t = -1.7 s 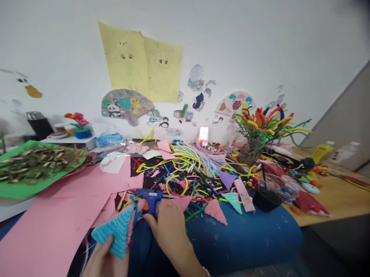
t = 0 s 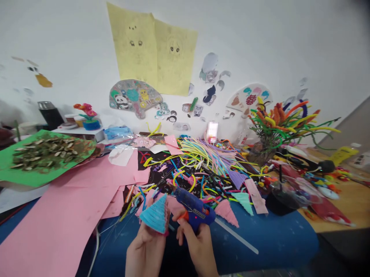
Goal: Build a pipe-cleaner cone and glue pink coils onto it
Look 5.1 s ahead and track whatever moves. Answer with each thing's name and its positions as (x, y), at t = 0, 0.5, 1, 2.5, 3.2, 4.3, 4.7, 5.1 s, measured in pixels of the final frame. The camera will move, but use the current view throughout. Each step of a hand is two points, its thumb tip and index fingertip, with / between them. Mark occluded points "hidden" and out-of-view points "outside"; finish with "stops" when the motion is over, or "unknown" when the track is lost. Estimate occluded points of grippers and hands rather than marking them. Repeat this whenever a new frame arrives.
blue hot glue gun: (194, 208) (200, 210) (199, 211) (180, 224) (181, 223) (183, 221) (184, 220) (187, 219)
blue and pink layered pipe-cleaner triangle: (156, 215) (157, 211) (151, 209) (152, 211) (151, 213) (139, 215) (142, 213) (149, 220)
left hand: (150, 212)/(153, 197) (154, 205)/(156, 195) (158, 215)/(150, 200) (163, 215)/(152, 198) (164, 215)/(157, 200) (154, 217)/(144, 203) (154, 215)/(148, 206) (156, 222)/(147, 208)
right hand: (181, 215)/(175, 220) (186, 218)/(180, 223) (186, 220)/(182, 225) (175, 227)/(173, 219) (177, 225)/(174, 217) (180, 224)/(178, 215) (178, 223)/(176, 217) (180, 220)/(178, 215)

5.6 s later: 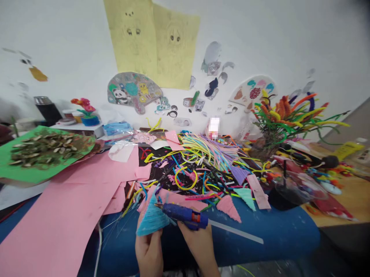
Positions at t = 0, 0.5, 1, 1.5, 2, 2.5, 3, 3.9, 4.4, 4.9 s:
blue hot glue gun: (185, 215) (184, 215) (182, 218) (182, 220) (176, 227) (179, 220) (182, 219) (192, 204) (154, 185) (150, 192)
blue and pink layered pipe-cleaner triangle: (152, 219) (148, 216) (140, 214) (140, 213) (144, 214) (144, 220) (147, 225) (120, 228) (123, 232) (126, 237)
left hand: (159, 221)/(148, 205) (157, 217)/(148, 205) (150, 214)/(142, 202) (151, 214)/(143, 204) (156, 218)/(149, 209) (156, 218)/(148, 206) (157, 222)/(144, 208) (131, 227)/(122, 219) unknown
right hand: (180, 216)/(177, 217) (180, 216)/(177, 216) (180, 219)/(178, 222) (177, 224)/(180, 229) (173, 229)/(180, 234) (174, 221)/(179, 229) (177, 219)/(181, 228) (185, 209)/(185, 205) (157, 191)/(159, 178) (157, 201)/(160, 192)

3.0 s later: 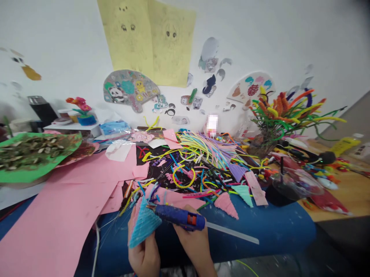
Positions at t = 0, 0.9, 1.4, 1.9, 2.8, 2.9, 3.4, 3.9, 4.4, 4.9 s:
blue hot glue gun: (180, 217) (189, 202) (151, 184) (148, 191) stops
blue and pink layered pipe-cleaner triangle: (143, 223) (116, 227) (120, 231) (123, 236) (186, 203) (186, 205) (187, 207) (187, 207) (180, 207) (181, 209)
mint green pipe-cleaner triangle: (243, 194) (243, 194) (243, 194) (243, 194) (249, 194) (250, 195) (215, 204) (202, 204) (188, 207) (189, 208)
left hand: (154, 221)/(141, 207) (128, 226)/(119, 218) unknown
right hand: (174, 217)/(178, 225) (181, 207)/(182, 203) (155, 190)/(157, 177) (154, 199)/(158, 191) (254, 200)/(250, 195) (253, 201)/(253, 198) (223, 213)/(217, 203) (217, 205)/(206, 204) (203, 207)/(190, 208) (208, 207)/(189, 210)

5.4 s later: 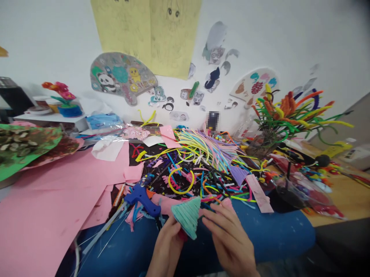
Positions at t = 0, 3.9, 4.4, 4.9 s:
blue hot glue gun: (142, 198) (138, 197) (162, 185) (188, 189)
blue and pink layered pipe-cleaner triangle: (177, 219) hidden (117, 246) (130, 223)
mint green pipe-cleaner triangle: (188, 215) hidden (118, 268) (110, 229)
right hand: (215, 229)/(201, 221) (140, 216)/(149, 203) (158, 197)/(158, 203) (177, 200)/(173, 203)

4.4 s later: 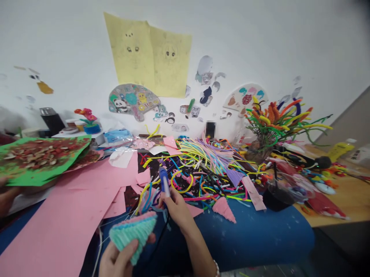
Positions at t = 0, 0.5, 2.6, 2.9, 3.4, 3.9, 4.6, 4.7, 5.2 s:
blue hot glue gun: (165, 183) (185, 185) hidden (170, 206) (167, 209) (170, 209) (160, 219) (161, 218) (171, 207)
blue and pink layered pipe-cleaner triangle: (133, 223) (141, 210) (132, 220) (134, 221) (137, 224) (135, 226) (129, 224) (129, 224) (136, 226)
mint green pipe-cleaner triangle: (134, 235) (128, 211) (131, 209) (134, 210) (136, 212) (134, 213) (133, 210) (133, 210) (136, 213)
left hand: (134, 231)/(135, 226) (118, 215)/(125, 200) (131, 215)/(126, 201) (132, 215)/(129, 201) (137, 215)/(136, 201) (134, 218)/(129, 203) stops
right hand: (162, 192)/(162, 198) (176, 192)/(174, 197) unknown

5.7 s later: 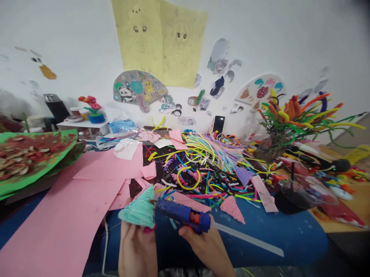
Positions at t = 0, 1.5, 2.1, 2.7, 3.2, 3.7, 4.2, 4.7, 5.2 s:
blue hot glue gun: (183, 215) (187, 227) (201, 207) (157, 184) (166, 185) stops
blue and pink layered pipe-cleaner triangle: (139, 224) (138, 224) (142, 211) (97, 225) (170, 215) (176, 221) (191, 232) (194, 226) (196, 228)
mint green pipe-cleaner triangle: (140, 210) (138, 210) (130, 208) (75, 228) (159, 207) (172, 204) (191, 214) (195, 225) (197, 228)
pink pipe-cleaner triangle: (232, 208) (232, 208) (232, 208) (232, 208) (230, 205) (236, 211) (246, 210) (209, 223) (204, 222)
left hand: (138, 211)/(132, 196) (134, 214)/(129, 199) (126, 210)/(123, 193) (74, 235)/(77, 211) (150, 210)/(151, 196) (164, 205)/(164, 194) (179, 215)/(176, 201) (192, 224)/(190, 210) (193, 224)/(191, 210)
right hand: (180, 228)/(177, 231) (189, 243)/(183, 245) (199, 217)/(179, 218) (159, 192)/(166, 179) (225, 210)/(221, 210) (230, 210)/(229, 201) (256, 221)/(251, 212) (224, 239)/(211, 231) (220, 239)/(205, 229)

